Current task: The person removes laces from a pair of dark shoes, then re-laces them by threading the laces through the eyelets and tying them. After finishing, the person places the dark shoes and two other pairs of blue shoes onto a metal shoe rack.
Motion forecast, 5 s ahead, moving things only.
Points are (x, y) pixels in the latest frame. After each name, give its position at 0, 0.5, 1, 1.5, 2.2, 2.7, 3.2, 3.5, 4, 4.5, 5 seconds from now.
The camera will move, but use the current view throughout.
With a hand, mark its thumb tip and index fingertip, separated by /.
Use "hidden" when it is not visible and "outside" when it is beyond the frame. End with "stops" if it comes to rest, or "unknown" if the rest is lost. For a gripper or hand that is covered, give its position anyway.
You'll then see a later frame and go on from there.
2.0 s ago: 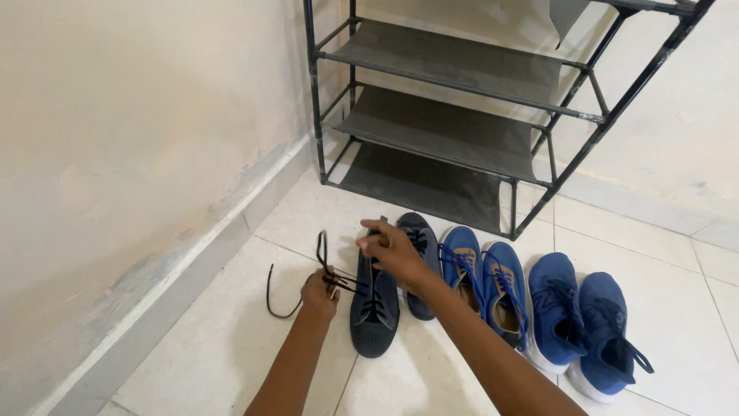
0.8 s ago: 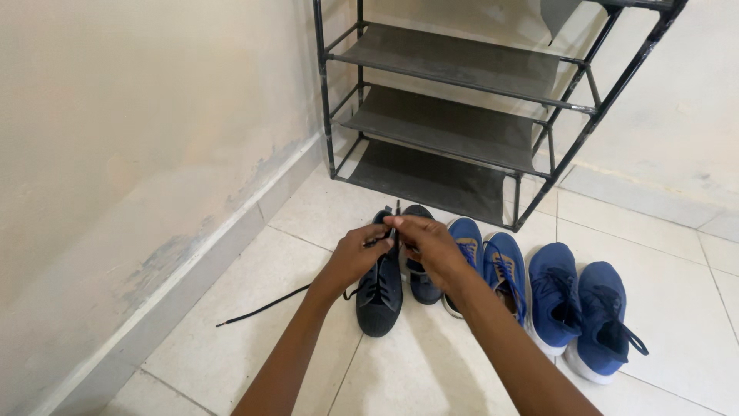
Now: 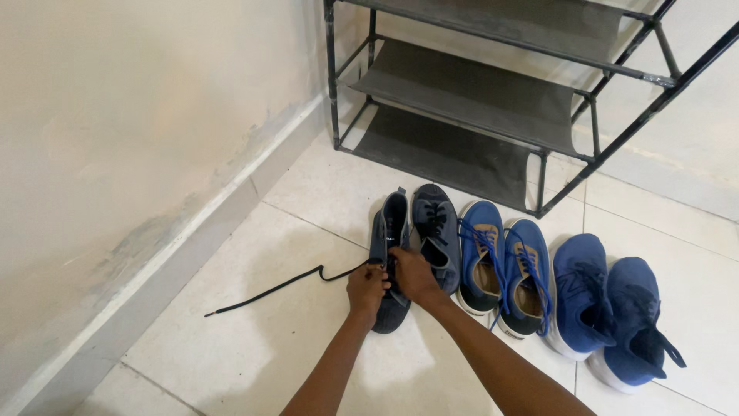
dark gray sneaker: (389, 263) (391, 263) (394, 264) (394, 264) (394, 269) (393, 270) (401, 286) (401, 286) (401, 286) (394, 269) (392, 268)
black shoelace: (379, 270) (390, 265) (396, 266) (395, 272) (395, 278) (396, 278) (409, 260) (418, 249) (423, 248) (430, 261) (414, 271)
left hand: (378, 267)/(385, 268) (388, 257)/(390, 258) (383, 264)/(389, 266) (388, 262)/(386, 261) (390, 271)/(392, 270) (392, 279)/(393, 277) (417, 254)/(416, 248) (440, 224)/(438, 221) (430, 241)/(435, 236) (390, 240)/(396, 234) (383, 243)/(380, 242)
right hand: (401, 266)/(391, 250) (407, 261)/(400, 251) (408, 264)/(403, 254) (408, 276)/(407, 259) (404, 274)/(404, 272) (405, 274)/(404, 274) (445, 231)/(442, 237) (463, 232)/(455, 223) (463, 219)/(457, 222) (515, 154)/(503, 144) (459, 207)/(452, 185)

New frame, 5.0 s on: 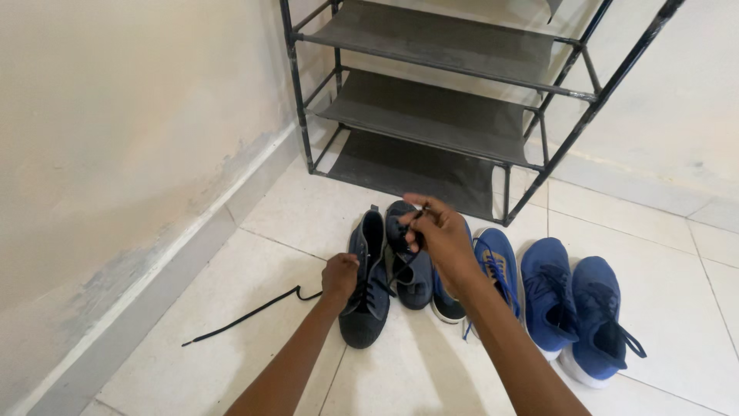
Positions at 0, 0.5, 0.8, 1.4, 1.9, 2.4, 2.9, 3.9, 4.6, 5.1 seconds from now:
black shoelace: (379, 281) (363, 287) (356, 288) (354, 283) (354, 284) (356, 285) (356, 285) (344, 242) (342, 251) (321, 269)
left hand: (357, 261)/(354, 260) (350, 271)/(346, 271) (343, 269)/(345, 270) (346, 268)/(347, 269) (347, 268)/(347, 269) (347, 271)/(350, 266) (334, 265)/(339, 263) (299, 223)/(309, 216) (334, 233)/(339, 236) (281, 228)/(276, 222)
right hand: (414, 217)/(408, 198) (376, 280)/(367, 269) (366, 277)/(361, 277) (362, 268)/(361, 262) (363, 271)/(363, 271) (362, 270)/(361, 273) (369, 265)/(362, 270) (344, 239)/(350, 240) (347, 234)/(339, 229) (370, 283)/(365, 270)

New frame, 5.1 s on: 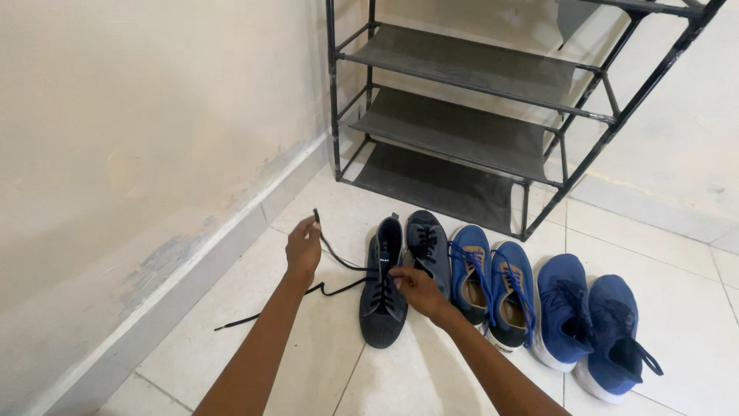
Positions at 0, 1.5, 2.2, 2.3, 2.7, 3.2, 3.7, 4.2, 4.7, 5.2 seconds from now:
black shoelace: (352, 268) (391, 255) (393, 273) (392, 273) (388, 278) (388, 279) (391, 282) (393, 287) (389, 286) (398, 271)
left hand: (318, 227)/(312, 222) (400, 230)/(396, 233) (414, 250)/(416, 245) (407, 250)/(409, 248) (387, 264)/(388, 263) (379, 267)/(381, 271) (388, 271)/(391, 275) (390, 274)/(394, 267) (376, 272)/(387, 261) (412, 243)/(418, 239)
right hand: (398, 285)/(393, 273) (406, 236)/(398, 220) (414, 244)/(406, 250) (412, 247)/(404, 251) (399, 279)/(390, 270) (402, 278)/(396, 266) (402, 284)/(401, 271) (401, 286)/(397, 283) (407, 282)/(404, 284) (443, 244)/(437, 248)

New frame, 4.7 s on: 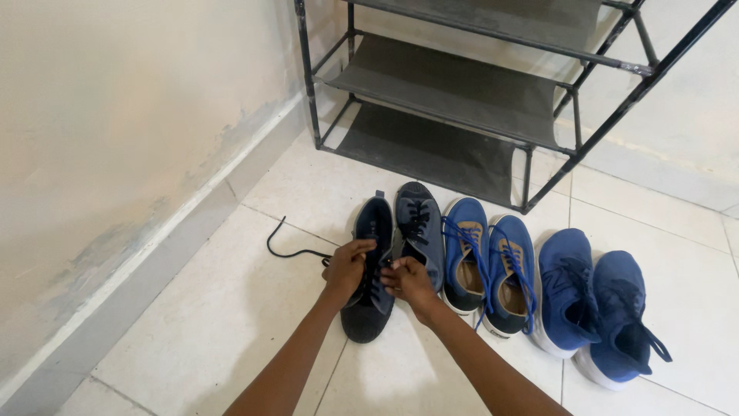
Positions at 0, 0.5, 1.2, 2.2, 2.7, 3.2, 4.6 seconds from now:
black shoelace: (375, 269) (383, 257) (427, 224) (379, 267) (372, 261) (372, 262) (361, 244)
left hand: (361, 254)/(373, 242) (399, 226)/(406, 219) (428, 216)/(426, 212) (359, 253)/(358, 246) (368, 252)/(368, 250) (368, 253)/(368, 252) (344, 180)/(348, 186)
right hand: (395, 264)/(393, 266) (435, 226)/(428, 230) (523, 152)/(506, 153) (397, 258)/(390, 256) (379, 252)/(379, 252) (373, 250)/(378, 252) (367, 222)/(369, 218)

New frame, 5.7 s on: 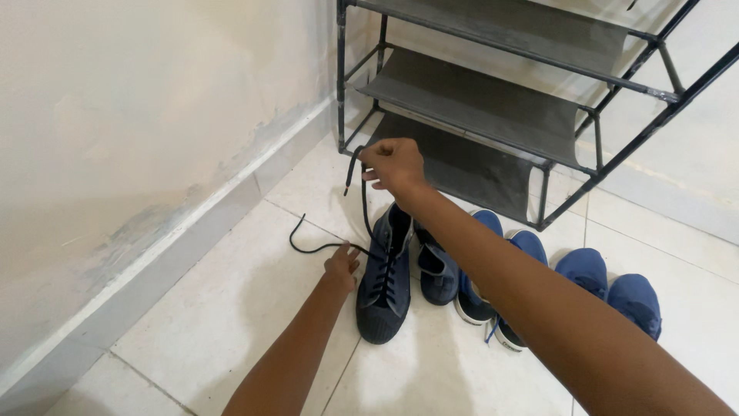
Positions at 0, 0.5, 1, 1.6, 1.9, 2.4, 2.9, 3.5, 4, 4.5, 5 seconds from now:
dark gray sneaker: (385, 280) (385, 280) (385, 280) (385, 280) (390, 275) (391, 274) (397, 274) (395, 275) (395, 280) (401, 294) (401, 294)
black shoelace: (369, 233) (339, 240) (391, 256) (391, 268) (393, 269) (396, 266) (401, 267) (398, 272) (400, 267) (433, 248) (437, 260)
left hand: (345, 246)/(350, 250) (273, 186)/(287, 177) (391, 227)/(394, 216) (394, 262)/(392, 263) (393, 266)/(388, 266) (399, 262)/(396, 263) (399, 263)/(397, 264) (398, 264)/(400, 261) (395, 264)/(399, 251) (458, 203)/(465, 193) (420, 202)/(423, 195)
right hand: (364, 154)/(365, 159) (372, 209)/(368, 208) (407, 221)/(394, 226) (419, 253)/(413, 255) (407, 268)/(405, 259) (406, 267)/(402, 259) (408, 267)/(401, 260) (408, 264)/(401, 266) (423, 252)/(418, 254) (505, 184)/(490, 184) (504, 180)/(494, 192)

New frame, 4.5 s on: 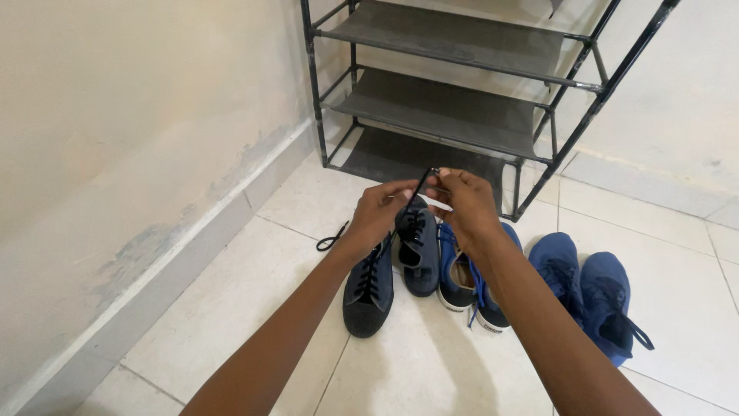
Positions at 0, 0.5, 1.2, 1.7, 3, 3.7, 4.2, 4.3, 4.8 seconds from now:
black shoelace: (393, 232) (395, 242) (369, 256) (369, 253) (360, 237) (363, 239) (371, 245) (370, 246) (346, 235)
left hand: (409, 192)/(416, 184) (384, 197)/(387, 191) (364, 243)/(365, 243) (363, 242)/(364, 243) (347, 174)/(351, 181) (348, 242)/(351, 256) (356, 233)/(358, 234) (340, 230)/(344, 229) (291, 174)/(303, 171)
right hand: (445, 172)/(435, 174) (443, 168)/(437, 179) (375, 243)/(377, 243) (374, 245)/(377, 245) (360, 218)/(360, 217) (359, 185)/(361, 188) (364, 174)/(358, 178) (357, 170)/(353, 170) (364, 205)/(359, 194)

